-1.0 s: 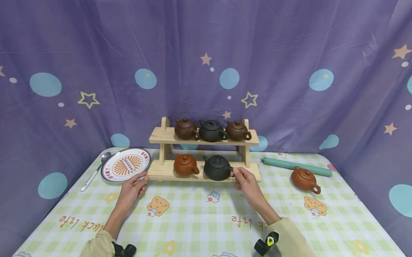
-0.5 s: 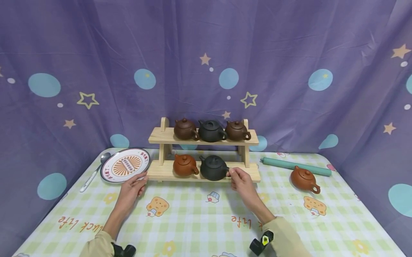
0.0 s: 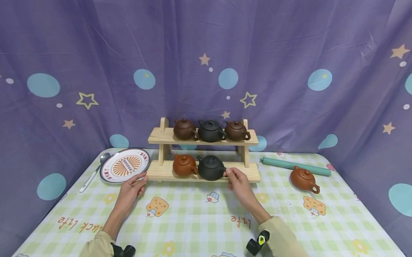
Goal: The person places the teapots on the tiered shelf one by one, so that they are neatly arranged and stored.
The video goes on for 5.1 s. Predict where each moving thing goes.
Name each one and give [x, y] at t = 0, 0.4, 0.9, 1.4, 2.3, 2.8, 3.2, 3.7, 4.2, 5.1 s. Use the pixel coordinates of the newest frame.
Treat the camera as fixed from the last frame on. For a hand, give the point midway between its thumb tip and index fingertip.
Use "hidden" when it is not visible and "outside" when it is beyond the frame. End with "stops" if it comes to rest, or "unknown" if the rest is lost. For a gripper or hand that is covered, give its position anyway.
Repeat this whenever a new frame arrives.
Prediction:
right hand: [221, 173] [219, 173] [219, 173] [218, 172] [220, 171] [228, 170] [238, 171] [254, 173] [272, 176] [304, 180]

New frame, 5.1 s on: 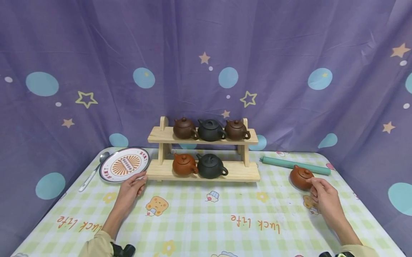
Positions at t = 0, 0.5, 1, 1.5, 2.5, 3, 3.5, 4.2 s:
reddish-brown clay teapot: [303, 178] [303, 178] [303, 178] [303, 178] [303, 179] [304, 179] [298, 180] [289, 176]
right hand: [304, 179] [315, 182] [316, 184] [312, 186] [311, 188] [311, 189] [307, 188] [298, 183]

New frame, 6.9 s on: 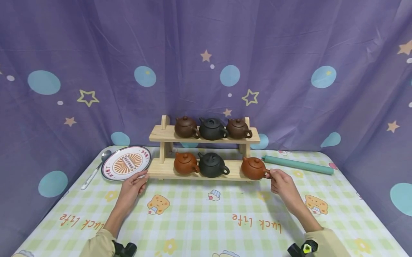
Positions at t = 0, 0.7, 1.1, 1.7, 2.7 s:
reddish-brown clay teapot: [254, 168] [246, 167] [242, 167] [239, 166] [238, 165]
right hand: [263, 173] [255, 172] [252, 172] [249, 170] [247, 169]

